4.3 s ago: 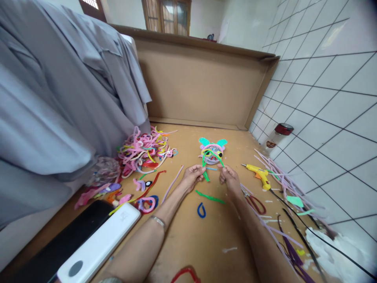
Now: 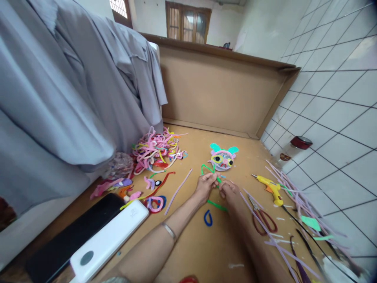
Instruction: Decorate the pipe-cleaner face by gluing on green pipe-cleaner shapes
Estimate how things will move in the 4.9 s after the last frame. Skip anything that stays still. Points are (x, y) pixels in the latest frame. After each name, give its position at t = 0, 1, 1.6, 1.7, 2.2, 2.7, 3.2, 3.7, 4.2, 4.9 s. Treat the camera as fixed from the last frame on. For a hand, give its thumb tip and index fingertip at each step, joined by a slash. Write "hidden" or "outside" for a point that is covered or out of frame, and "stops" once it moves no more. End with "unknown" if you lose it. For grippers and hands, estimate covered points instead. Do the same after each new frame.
long green pipe cleaner: (210, 170) (210, 177) (212, 177) (212, 177) (211, 177) (211, 173) (217, 176) (216, 176) (216, 181) (209, 183)
red-handled scissors: (260, 215) (260, 215) (259, 206) (261, 204) (250, 203) (220, 191) (221, 194) (221, 194) (219, 194) (208, 200)
left hand: (218, 174)/(219, 178) (210, 171)/(210, 176) (212, 178)/(213, 182) (212, 178)/(213, 182) (211, 180)/(213, 186) (207, 178)/(208, 187) (211, 185)/(210, 194) (210, 186)/(208, 195) (209, 183)/(207, 190) (188, 162)/(190, 168)
right hand: (222, 185)/(221, 193) (240, 203)/(235, 207) (260, 210)/(262, 211) (264, 207)/(265, 206) (249, 210)/(250, 190) (213, 190)/(211, 191) (217, 195)/(210, 194) (214, 195)/(212, 195) (210, 192)/(214, 196) (206, 194)/(203, 202)

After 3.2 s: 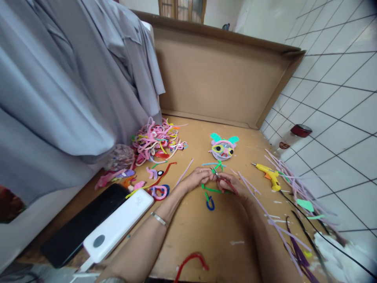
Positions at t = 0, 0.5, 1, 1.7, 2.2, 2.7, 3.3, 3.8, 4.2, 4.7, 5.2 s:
long green pipe cleaner: (219, 165) (217, 165) (218, 169) (210, 172) stops
red-handled scissors: (223, 181) (223, 181) (221, 181) (211, 187) (215, 183) (216, 183) (220, 177) (247, 171) (248, 173) (252, 177) (252, 177)
short green pipe-cleaner piece: hidden hidden hidden (189, 156) (197, 160) (199, 159) (191, 158) (198, 155) stops
left hand: (213, 173)/(212, 181) (212, 175)/(210, 182) (210, 171)/(208, 178) (190, 152)/(192, 158) (198, 157)/(200, 163) (200, 157)/(202, 163) (193, 155)/(195, 162) (199, 157)/(201, 161) stops
right hand: (220, 182)/(212, 182) (216, 182)/(213, 183) (213, 180)/(216, 183) (208, 182)/(206, 189) (211, 177)/(208, 184) (209, 177)/(212, 187) (217, 183)/(218, 177) (249, 173)/(250, 171) (251, 174)/(252, 176) (235, 175)/(234, 176) (216, 169)/(213, 166)

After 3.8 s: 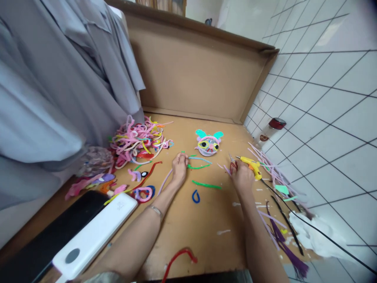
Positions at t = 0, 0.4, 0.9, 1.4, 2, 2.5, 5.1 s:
red-handled scissors: (232, 164) (233, 166) (237, 170) stops
long lilac pipe cleaner: (245, 197) (245, 197) (245, 197) (245, 197) (245, 197) (245, 197) (227, 180)
right hand: (233, 166)/(234, 163) (236, 166)/(237, 168) (221, 169)/(221, 169) (202, 164)/(199, 162) (203, 159)/(201, 159) (204, 174)/(201, 175) (238, 184)/(237, 187)

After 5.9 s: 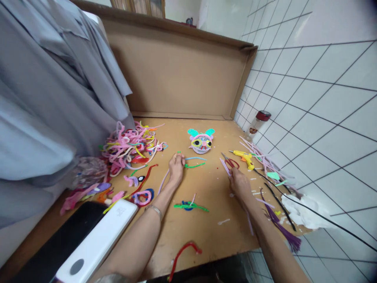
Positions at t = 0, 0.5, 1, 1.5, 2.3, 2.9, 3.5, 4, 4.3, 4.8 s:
long lilac pipe cleaner: (229, 172) (234, 176) (234, 176) (234, 176) (234, 176) (234, 176) (237, 179) (234, 182) (235, 185) (237, 179)
right hand: (232, 175)/(230, 173) (242, 160)/(246, 161) (252, 163)/(255, 163) (245, 159)/(248, 157) (229, 161)/(230, 161) (246, 161)/(248, 162) (230, 162)/(233, 165) (231, 167)/(229, 168) (228, 166)/(228, 168) (213, 165)/(212, 167)

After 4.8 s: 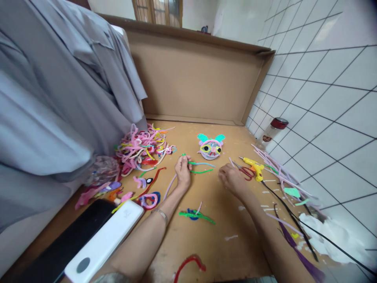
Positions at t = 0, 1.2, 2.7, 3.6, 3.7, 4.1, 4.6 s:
long green pipe cleaner: (202, 172) (198, 195) (215, 221) stops
light blue pipe cleaner: (203, 164) (199, 183) (214, 205) stops
short green pipe-cleaner piece: (184, 156) (184, 155) (213, 165) stops
left hand: (186, 156)/(189, 160) (177, 148)/(182, 151) (205, 164)/(204, 166) (210, 168)/(206, 174) (210, 168)/(206, 174) (209, 167)/(206, 175) (206, 162)/(205, 169)
right hand: (222, 173)/(220, 176) (206, 180)/(203, 181) (206, 164)/(207, 166) (213, 162)/(214, 166) (214, 162)/(214, 165) (216, 161)/(217, 166) (217, 161)/(217, 167)

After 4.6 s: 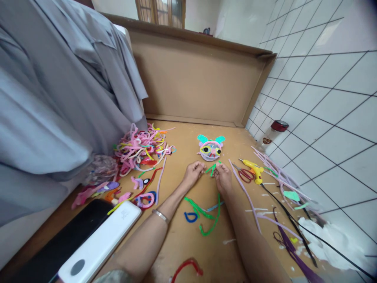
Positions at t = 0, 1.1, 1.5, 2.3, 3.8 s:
light blue pipe cleaner: (212, 208) (212, 208) (212, 208) (223, 209) (197, 216)
short green pipe-cleaner piece: (214, 166) (226, 170) (225, 171) (227, 172) (206, 165)
short green pipe-cleaner piece: (212, 172) (213, 191) stops
left hand: (205, 163)/(204, 170) (209, 169)/(208, 175) (216, 187)/(221, 189) (211, 210)/(213, 211) (204, 165)/(203, 168)
right hand: (216, 163)/(216, 169) (230, 158)/(225, 165) (229, 158)/(224, 165) (231, 158)/(226, 165) (205, 171)/(204, 166)

